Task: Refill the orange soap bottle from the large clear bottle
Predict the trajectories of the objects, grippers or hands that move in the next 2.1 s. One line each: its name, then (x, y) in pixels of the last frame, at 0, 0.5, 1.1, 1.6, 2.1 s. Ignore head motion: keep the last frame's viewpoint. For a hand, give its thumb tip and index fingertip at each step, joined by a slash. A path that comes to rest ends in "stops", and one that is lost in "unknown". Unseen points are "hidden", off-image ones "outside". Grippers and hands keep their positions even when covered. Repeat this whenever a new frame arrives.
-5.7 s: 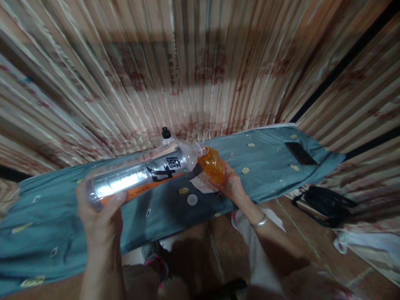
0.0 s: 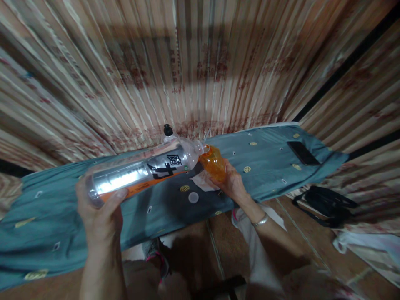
large clear bottle with silver and orange label: (143, 170) (143, 170) (145, 170) (149, 168) (158, 166)
left hand: (129, 186)/(100, 169) (128, 185)/(101, 168) (131, 184)/(105, 171) (131, 182)/(115, 172) (138, 180)/(129, 169)

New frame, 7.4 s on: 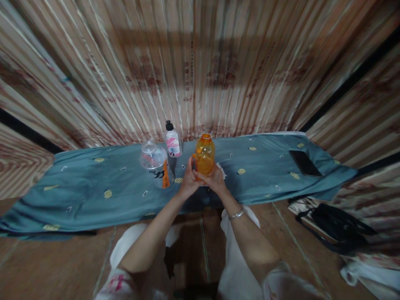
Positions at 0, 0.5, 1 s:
orange translucent soap bottle: (205, 155) (203, 156) (192, 154)
right hand: (195, 172)/(204, 161) (196, 169)/(202, 160) (212, 162)/(218, 156)

